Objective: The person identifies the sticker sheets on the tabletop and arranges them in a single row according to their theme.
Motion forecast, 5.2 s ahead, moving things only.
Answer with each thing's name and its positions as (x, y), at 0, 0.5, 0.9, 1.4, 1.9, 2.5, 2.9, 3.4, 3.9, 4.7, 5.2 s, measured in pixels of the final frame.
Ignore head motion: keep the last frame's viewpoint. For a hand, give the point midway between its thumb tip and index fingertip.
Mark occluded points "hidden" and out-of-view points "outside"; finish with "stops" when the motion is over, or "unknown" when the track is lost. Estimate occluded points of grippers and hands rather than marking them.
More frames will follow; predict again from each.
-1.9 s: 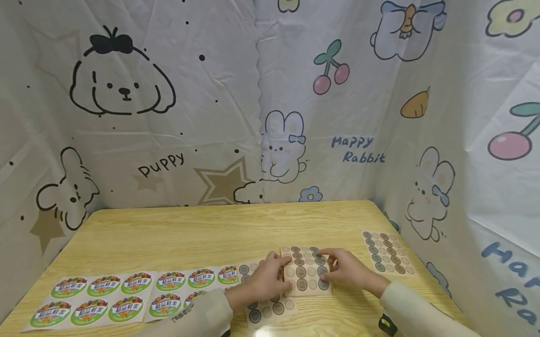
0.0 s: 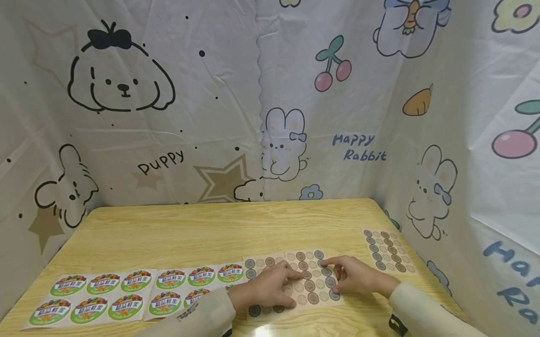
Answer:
left hand: (300, 287) (299, 289) (299, 288) (301, 281) (301, 276) (306, 276) (312, 273) (320, 279) (319, 279) (313, 271) (310, 263)
right hand: (323, 274) (323, 275) (323, 276) (323, 268) (330, 259) (341, 251) (358, 247) (383, 242) (387, 244) (379, 244) (378, 242)

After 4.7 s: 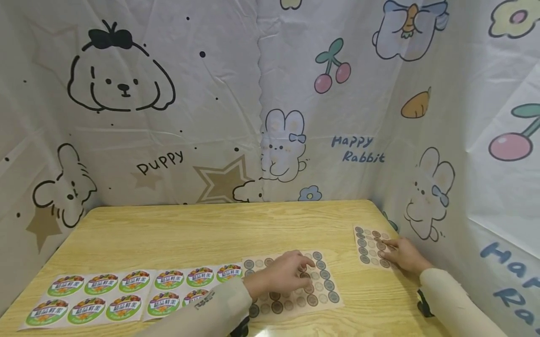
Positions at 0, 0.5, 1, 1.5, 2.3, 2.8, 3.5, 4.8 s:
beige sheet of small round stickers: (376, 247) (376, 247) (371, 246) (363, 240) (329, 230) (309, 227) (282, 228) (276, 232)
left hand: (312, 272) (308, 264) (299, 251) (286, 241) (267, 228) stops
right hand: (377, 245) (377, 243) (374, 238) (367, 232) (337, 225) (317, 223) (293, 224) (284, 226)

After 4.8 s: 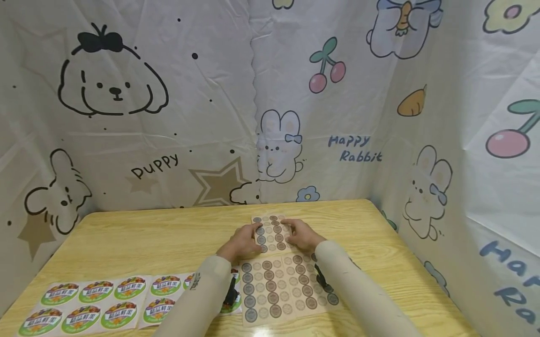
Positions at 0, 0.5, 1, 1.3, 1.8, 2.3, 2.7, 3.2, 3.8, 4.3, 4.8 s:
beige sheet of small round stickers: (273, 234) (273, 234) (274, 231) (274, 230) (276, 233) (280, 237) (283, 240) (291, 246) (303, 252) (314, 256) (321, 260)
left hand: (263, 234) (263, 234) (262, 228) (261, 227) (262, 229) (267, 232) (270, 236) (276, 241) (287, 246) (297, 251) (304, 254)
right hand: (282, 228) (282, 229) (283, 223) (284, 221) (286, 223) (289, 226) (293, 229) (300, 235) (312, 241) (321, 245) (328, 247)

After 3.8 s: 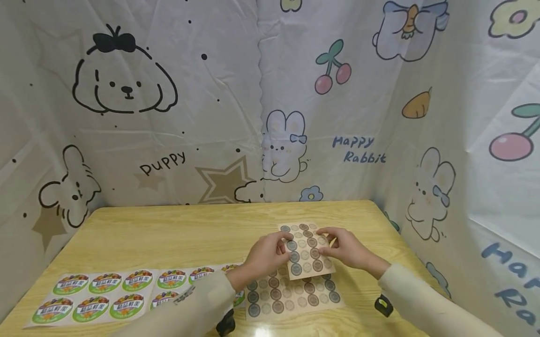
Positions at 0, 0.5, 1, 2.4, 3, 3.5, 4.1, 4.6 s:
beige sheet of small round stickers: (306, 250) (317, 255) (324, 258) (346, 272) (351, 275) stops
left hand: (291, 244) (300, 249) (307, 252) (329, 264) (334, 266) (338, 269) stops
right hand: (315, 239) (324, 243) (331, 246) (352, 261) (357, 264) (360, 267) stops

